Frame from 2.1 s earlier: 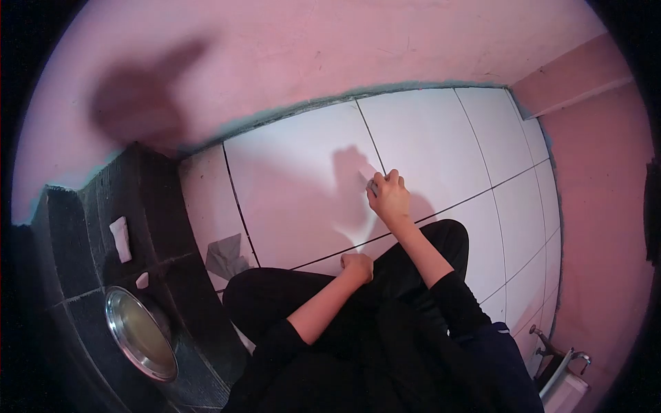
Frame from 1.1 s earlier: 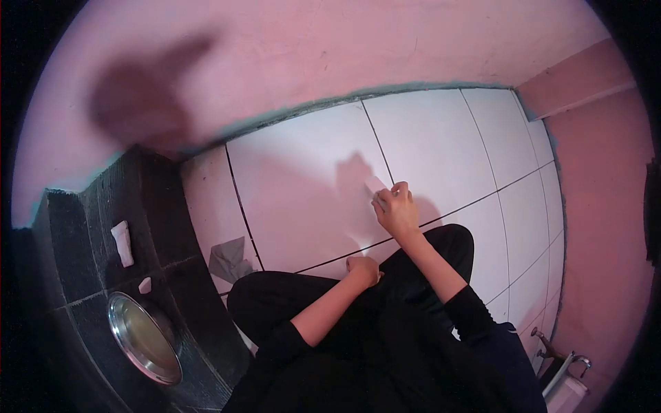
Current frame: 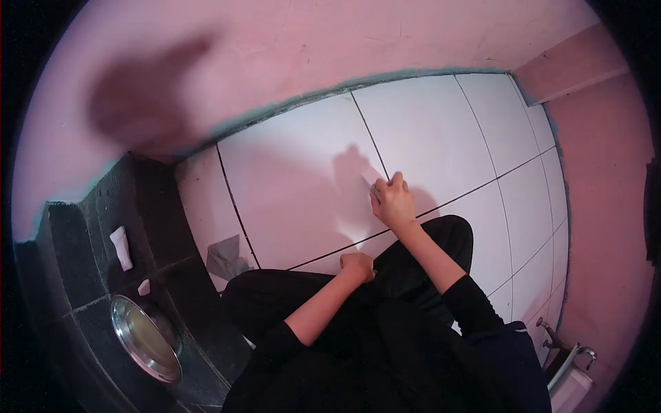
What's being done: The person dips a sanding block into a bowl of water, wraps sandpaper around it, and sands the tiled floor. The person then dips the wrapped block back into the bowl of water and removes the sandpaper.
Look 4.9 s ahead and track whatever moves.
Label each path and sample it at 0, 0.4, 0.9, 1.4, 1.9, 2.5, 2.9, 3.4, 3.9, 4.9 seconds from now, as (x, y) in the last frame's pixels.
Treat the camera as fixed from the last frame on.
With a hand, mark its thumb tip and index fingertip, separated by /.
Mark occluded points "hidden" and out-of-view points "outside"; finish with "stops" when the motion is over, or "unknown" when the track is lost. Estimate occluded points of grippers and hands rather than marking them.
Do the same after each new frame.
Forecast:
white sanding block wrapped in sandpaper: (375, 186) (348, 119) (358, 156) (356, 149) (346, 122) (358, 150) (335, 98) (374, 195) (341, 108) (357, 138)
right hand: (375, 191)/(378, 184) (350, 123)/(353, 116) (360, 158)/(363, 153) (358, 154)/(360, 147) (347, 125)/(349, 116) (363, 156)/(364, 147) (338, 102)/(340, 93) (375, 206)/(377, 197) (343, 107)/(345, 101) (359, 142)/(362, 134)

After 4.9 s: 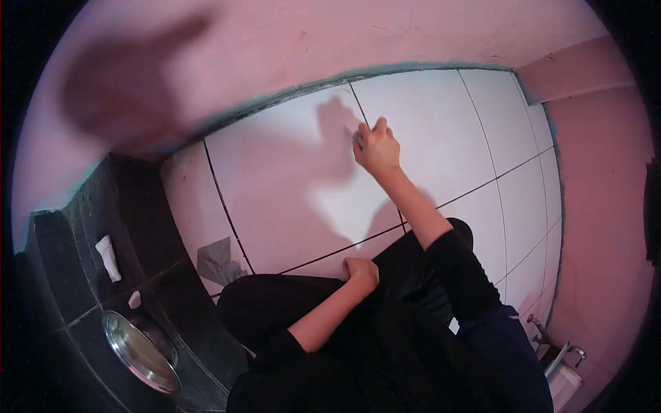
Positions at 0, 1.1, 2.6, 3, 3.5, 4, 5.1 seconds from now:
white sanding block wrapped in sandpaper: (357, 135) (370, 153) (338, 95) (359, 166) (350, 153) (330, 91) (335, 100)
right hand: (359, 140)/(363, 131) (373, 159)/(376, 152) (341, 98)/(344, 88) (364, 172)/(365, 162) (353, 160)/(355, 150) (335, 94)/(336, 81) (337, 104)/(341, 91)

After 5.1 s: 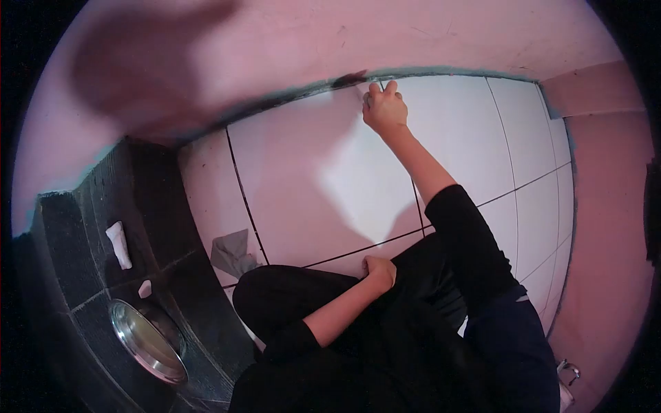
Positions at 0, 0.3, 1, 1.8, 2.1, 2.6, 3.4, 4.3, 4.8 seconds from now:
white sanding block wrapped in sandpaper: (367, 98) (368, 105) (380, 164) (372, 131) (390, 189) (369, 97) (393, 171) (397, 195) (376, 117)
right hand: (368, 102)/(373, 90) (368, 109)/(374, 96) (378, 163)/(385, 159) (373, 126)/(378, 124) (391, 197)/(395, 187) (369, 99)/(374, 96) (395, 178)/(397, 170) (401, 204)/(404, 195) (378, 126)/(380, 114)

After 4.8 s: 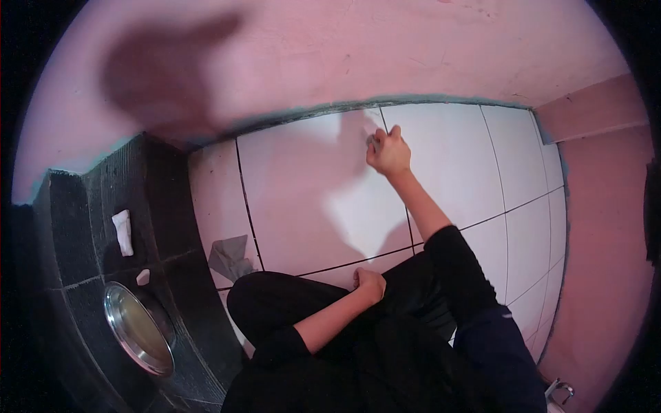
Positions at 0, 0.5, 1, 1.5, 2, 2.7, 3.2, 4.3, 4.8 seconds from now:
white sanding block wrapped in sandpaper: (373, 139) (382, 181) (380, 183) (366, 117) (390, 225) (368, 132) (388, 229) (381, 220) (365, 162)
right hand: (374, 147)/(377, 137) (384, 188)/(387, 177) (382, 190)/(384, 180) (369, 121)/(371, 112) (392, 233)/(394, 223) (367, 136)/(371, 130) (389, 237)/(393, 227) (385, 227)/(385, 215) (366, 169)/(369, 159)

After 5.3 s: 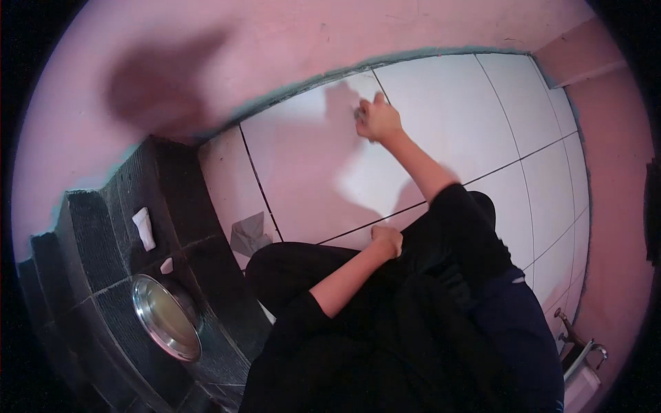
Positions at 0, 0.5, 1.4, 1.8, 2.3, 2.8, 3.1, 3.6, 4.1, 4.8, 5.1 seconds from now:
white sanding block wrapped in sandpaper: (359, 114) (385, 161) (389, 174) (374, 140) (361, 91) (428, 159) (420, 176) (188, 277) (157, 320) (193, 212) (315, 174)
left hand: (397, 247)/(389, 241) (390, 248)/(388, 248) (392, 248)/(387, 242) (392, 250)/(389, 249) (391, 248)/(389, 246) (387, 241)/(384, 238) (385, 239)/(381, 238) (422, 209)/(419, 200) (407, 212)/(406, 202) (422, 218)/(421, 203) (394, 237)/(389, 234)
right hand: (362, 119)/(364, 107) (388, 170)/(389, 159) (394, 184)/(394, 172) (378, 147)/(377, 136) (356, 94)/(364, 85) (453, 150)/(419, 144) (433, 201)/(411, 161) (182, 277)/(183, 254) (160, 319)/(151, 315) (185, 187)/(178, 196) (326, 188)/(313, 163)

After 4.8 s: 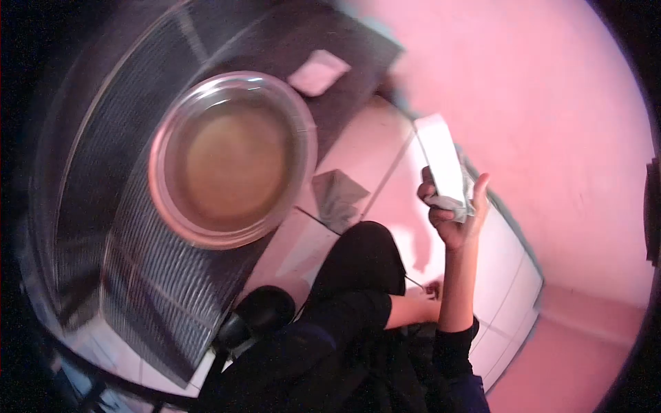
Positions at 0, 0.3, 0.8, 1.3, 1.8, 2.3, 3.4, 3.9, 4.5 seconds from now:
white sanding block wrapped in sandpaper: (445, 168) (481, 240) (492, 279) (491, 273) (375, 210) (262, 167) (466, 279) (461, 280) (458, 277)
left hand: (447, 309)/(452, 300) (410, 302)/(407, 298) (403, 299)/(400, 295) (403, 301)/(400, 297) (419, 303)/(414, 297) (429, 302)/(422, 295) (397, 297)/(393, 293) (401, 302)/(397, 298) (402, 302)/(398, 297)
right hand: (488, 169)/(454, 148) (487, 256)/(477, 231) (506, 289)/(489, 269) (497, 278)/(486, 261) (390, 250)/(408, 191) (271, 178)/(272, 133) (461, 283)/(476, 282) (455, 284)/(471, 280) (452, 282)/(466, 281)

